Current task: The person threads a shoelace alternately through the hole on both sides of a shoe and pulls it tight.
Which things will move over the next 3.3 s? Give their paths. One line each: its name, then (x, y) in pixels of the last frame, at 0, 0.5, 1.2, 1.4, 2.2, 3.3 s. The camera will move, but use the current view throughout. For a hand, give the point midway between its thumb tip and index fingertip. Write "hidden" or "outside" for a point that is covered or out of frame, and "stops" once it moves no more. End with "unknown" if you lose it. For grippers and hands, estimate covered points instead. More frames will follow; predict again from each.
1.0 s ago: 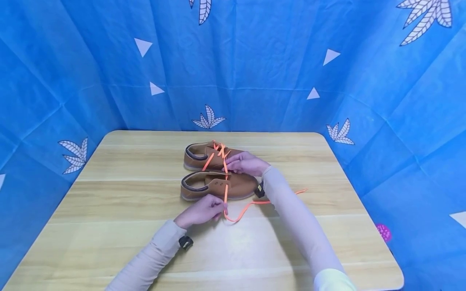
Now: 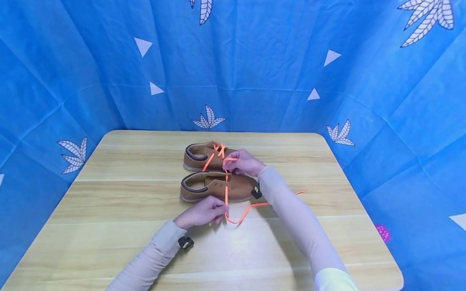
orange shoelace: (226, 196) (225, 197) (225, 199) (225, 197) (227, 176) (222, 173)
left hand: (223, 215) (221, 217) (208, 172) (215, 175) (215, 182) (221, 198)
right hand: (220, 167) (219, 162) (221, 151) (222, 148) (221, 115) (217, 119)

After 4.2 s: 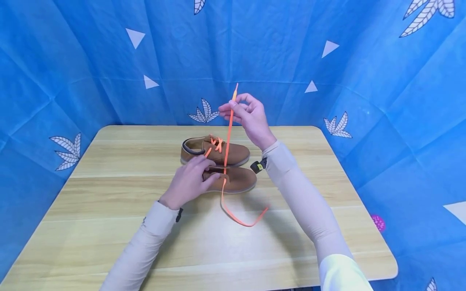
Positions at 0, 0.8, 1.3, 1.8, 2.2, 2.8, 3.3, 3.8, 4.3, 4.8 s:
left hand: (215, 174) (210, 181) (211, 182) (210, 183) (209, 182) (227, 148) (222, 130) (223, 123) (222, 117) (226, 127)
right hand: (228, 103) (229, 112) (229, 112) (228, 107) (227, 108) (224, 109) (219, 125) (214, 141) (214, 144) (221, 120)

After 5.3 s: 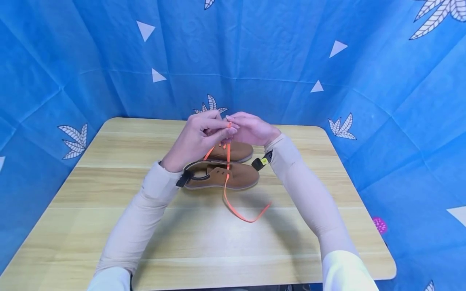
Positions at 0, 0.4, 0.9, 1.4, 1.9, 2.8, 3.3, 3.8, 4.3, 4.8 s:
left hand: (231, 133) (218, 130) (219, 168) (217, 174) (217, 173) (217, 174) (221, 174) (217, 171) (218, 169) (210, 152)
right hand: (227, 126) (225, 136) (222, 173) (227, 179) (227, 179) (227, 182) (221, 179) (220, 181) (238, 178) (240, 177)

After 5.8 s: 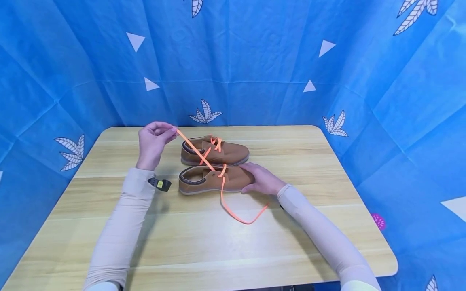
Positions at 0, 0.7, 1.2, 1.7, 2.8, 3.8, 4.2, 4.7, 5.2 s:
orange shoelace: (222, 175) (222, 175) (223, 177) (223, 176) (227, 171) (224, 162) (226, 172) stops
left hand: (171, 126) (166, 157) (173, 162) (189, 155) (236, 158) (214, 128) (213, 135) (214, 164) (213, 167)
right hand: (237, 178) (240, 173) (236, 220) (241, 213) (241, 161) (217, 154) (216, 131) (215, 128) (216, 139)

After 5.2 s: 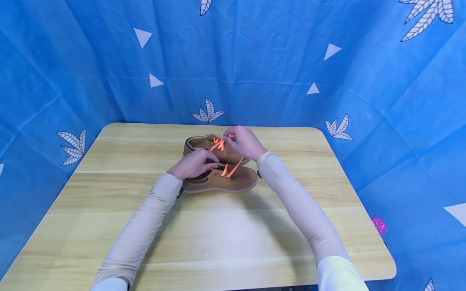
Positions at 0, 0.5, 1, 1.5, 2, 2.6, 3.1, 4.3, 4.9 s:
left hand: (215, 166) (215, 165) (215, 165) (216, 165) (211, 173) (215, 172) (212, 169) (204, 206) (193, 219)
right hand: (220, 139) (227, 145) (227, 148) (224, 157) (225, 157) (225, 160) (237, 180) stops

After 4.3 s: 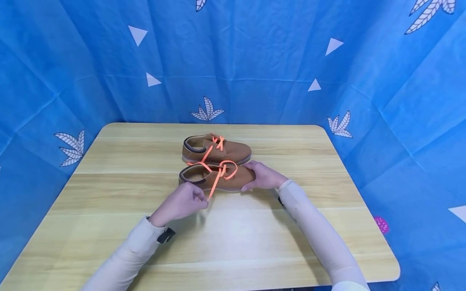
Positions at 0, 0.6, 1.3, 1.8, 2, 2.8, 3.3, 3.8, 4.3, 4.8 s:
orange shoelace: (222, 171) (221, 171) (220, 170) (221, 170) (220, 170) (193, 188) (223, 170) stops
left hand: (203, 206) (192, 220) (171, 219) (178, 225) (184, 230) (190, 205) (206, 176) (205, 179) (207, 183) (207, 183)
right hand: (236, 179) (235, 179) (236, 179) (238, 177) (232, 172) (195, 186) (213, 149) (216, 161) (214, 165) (213, 165)

